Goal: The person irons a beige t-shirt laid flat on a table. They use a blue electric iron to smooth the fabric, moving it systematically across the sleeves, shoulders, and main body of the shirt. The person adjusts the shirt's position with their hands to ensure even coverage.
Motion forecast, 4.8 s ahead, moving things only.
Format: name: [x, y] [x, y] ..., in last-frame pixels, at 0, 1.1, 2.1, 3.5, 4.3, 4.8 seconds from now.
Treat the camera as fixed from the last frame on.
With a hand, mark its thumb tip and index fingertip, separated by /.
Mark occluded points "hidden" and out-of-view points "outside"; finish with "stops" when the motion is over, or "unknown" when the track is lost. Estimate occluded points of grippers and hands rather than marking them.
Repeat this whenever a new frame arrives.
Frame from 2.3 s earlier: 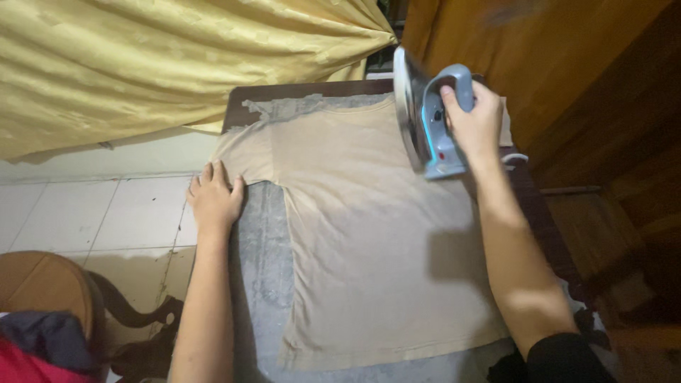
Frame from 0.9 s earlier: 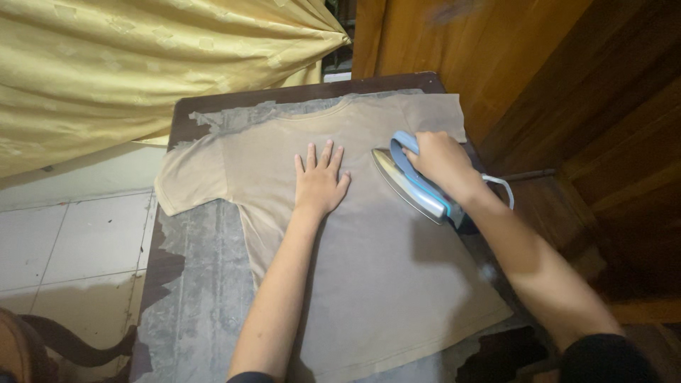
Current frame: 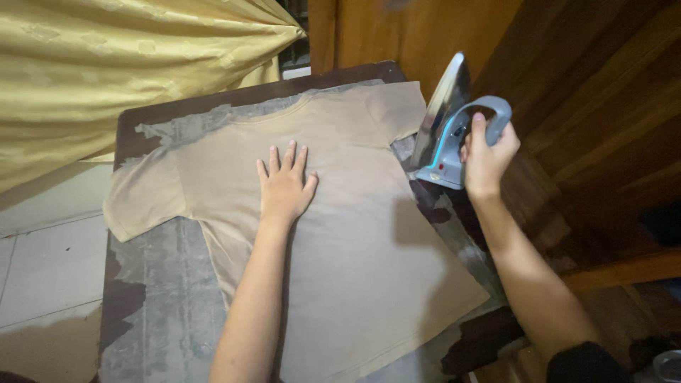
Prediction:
blue electric iron: [455, 133] [452, 157] stops
beige t-shirt: [325, 218] [320, 215] [302, 200] [292, 217] stops
left hand: [315, 175]/[303, 148] [250, 162]/[226, 138] [256, 134]/[230, 110] [199, 377]/[203, 348] [216, 376]/[213, 352] [191, 379]/[193, 363]
right hand: [477, 115]/[478, 126] [526, 176]/[543, 160] [314, 115]/[326, 94] [454, 268]/[452, 244] [446, 296]/[425, 277] [456, 280]/[447, 272]

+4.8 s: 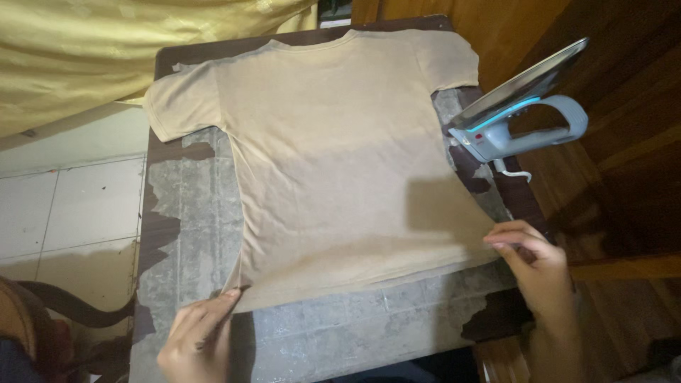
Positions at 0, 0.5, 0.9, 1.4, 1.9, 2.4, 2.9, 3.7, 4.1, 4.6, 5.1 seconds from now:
blue electric iron: [515, 117] [515, 117] [515, 117] [515, 117] [521, 99] [425, 118] [408, 145] [390, 131] [378, 128] [366, 126] [350, 128]
left hand: [230, 307]/[232, 292] [258, 323]/[259, 296] [314, 281]/[295, 237] [350, 267]/[326, 215] [379, 245]/[359, 192] [374, 239]/[360, 191] [358, 234]/[330, 186] stops
right hand: [496, 246]/[488, 237] [488, 234]/[475, 221] [420, 255]/[414, 211] [573, 181]/[599, 155] [537, 104]/[531, 117] [432, 90]/[445, 81] [418, 129]/[421, 126] [395, 115]/[395, 109] [382, 110]/[384, 101] [368, 108]/[369, 96] [352, 113]/[351, 106]

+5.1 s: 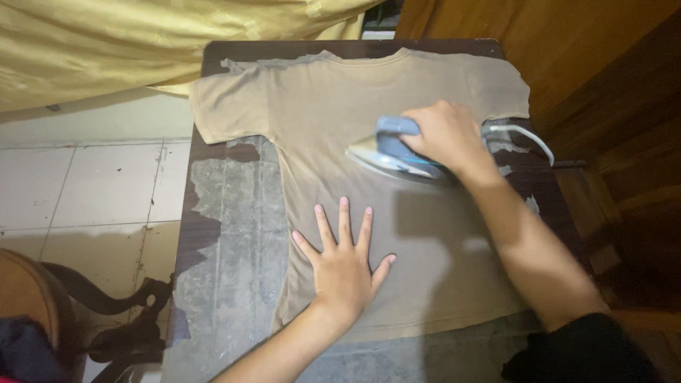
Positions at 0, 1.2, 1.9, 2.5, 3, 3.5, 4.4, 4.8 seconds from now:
blue electric iron: [402, 152] [368, 160] [354, 159] [334, 138] [326, 136] [319, 136] [329, 145] [337, 158]
left hand: [391, 260]/[369, 208] [348, 235]/[311, 195] [301, 194]/[273, 157] [296, 187]/[265, 133] [296, 193]/[263, 136] stops
right hand: [400, 135]/[399, 127] [366, 141]/[366, 131] [350, 143]/[354, 134] [326, 119]/[330, 106] [319, 117]/[324, 108] [310, 120]/[316, 117] [324, 127]/[332, 125] [333, 140]/[344, 139]

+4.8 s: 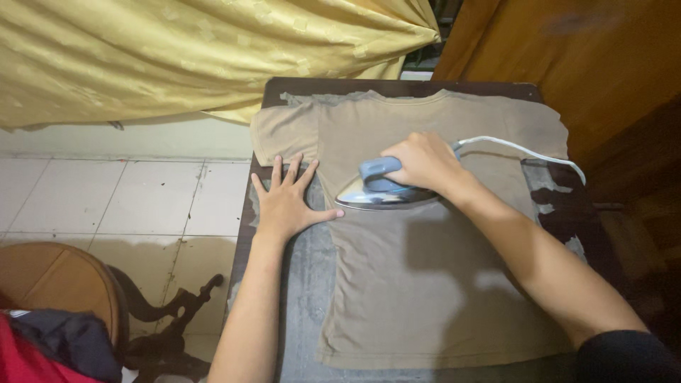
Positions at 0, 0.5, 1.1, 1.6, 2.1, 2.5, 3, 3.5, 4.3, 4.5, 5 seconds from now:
blue electric iron: [388, 186] [395, 191] [404, 186] [403, 172] [428, 172] [446, 198] [445, 177] [463, 171] [480, 176] [484, 196] [496, 170]
right hand: [383, 169]/[393, 168] [391, 175]/[399, 171] [400, 168]/[404, 165] [400, 152]/[402, 149] [425, 151]/[430, 150] [443, 183]/[447, 178] [442, 160]/[447, 157] [457, 149]/[464, 148] [479, 153]/[485, 152] [488, 179]/[492, 177] [498, 152]/[502, 149]

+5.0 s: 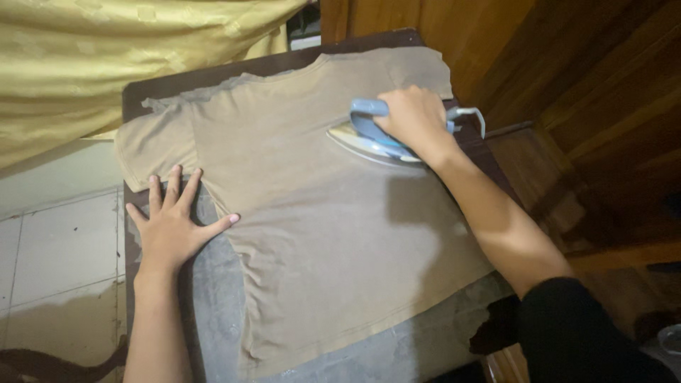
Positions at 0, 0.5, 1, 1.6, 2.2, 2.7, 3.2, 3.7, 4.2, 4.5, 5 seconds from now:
blue electric iron: [381, 134] [395, 147] [414, 186] [401, 177] [391, 164] [473, 131] [506, 134] [505, 136] [521, 141] stops
left hand: [238, 223]/[196, 170] [237, 224]/[196, 172] [238, 225]/[197, 173] [237, 226]/[196, 174] [239, 226]/[197, 174] [237, 226]/[195, 173] [236, 225]/[195, 173] [238, 224]/[197, 174] [233, 211]/[202, 174] [261, 186]/[239, 153] [267, 134]/[234, 101]
right hand: [376, 115]/[381, 112] [392, 124]/[397, 124] [410, 166]/[418, 168] [397, 159]/[407, 158] [389, 146]/[393, 144] [493, 99]/[493, 103] [525, 131]/[522, 146] [534, 142]/[555, 131] [619, 162]/[642, 139] [412, 113]/[416, 83] [349, 99]/[360, 74]

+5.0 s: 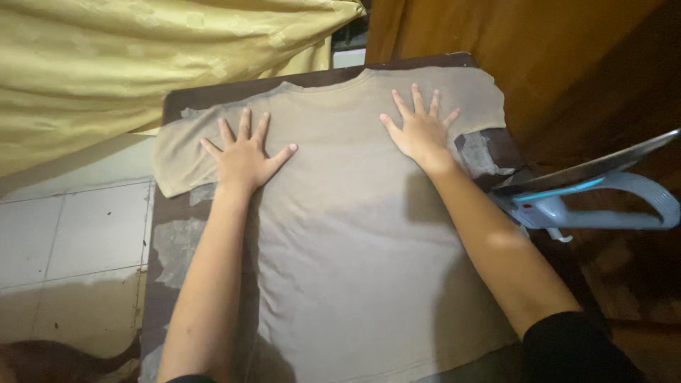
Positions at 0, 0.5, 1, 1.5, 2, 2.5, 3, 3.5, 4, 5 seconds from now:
blue electric iron: [583, 191] [583, 191] [583, 191] [583, 191] [583, 191] [583, 191] [577, 182] [521, 163] [443, 213] [405, 216]
left hand: [295, 151]/[265, 114] [287, 140]/[270, 117] [339, 314]/[325, 265] [332, 352]/[303, 294] [348, 329]/[322, 271] [360, 331]/[328, 270] [375, 320]/[345, 262] [373, 319]/[342, 260] [374, 319]/[338, 260] [374, 323]/[336, 260]
right hand: [382, 120]/[396, 93] [384, 125]/[385, 104] [431, 279]/[452, 219] [444, 294]/[463, 237] [444, 297]/[466, 241] [550, 265]/[579, 245] [580, 182]/[577, 184] [526, 141]/[535, 128] [421, 170]/[431, 159] [395, 185]/[395, 174]

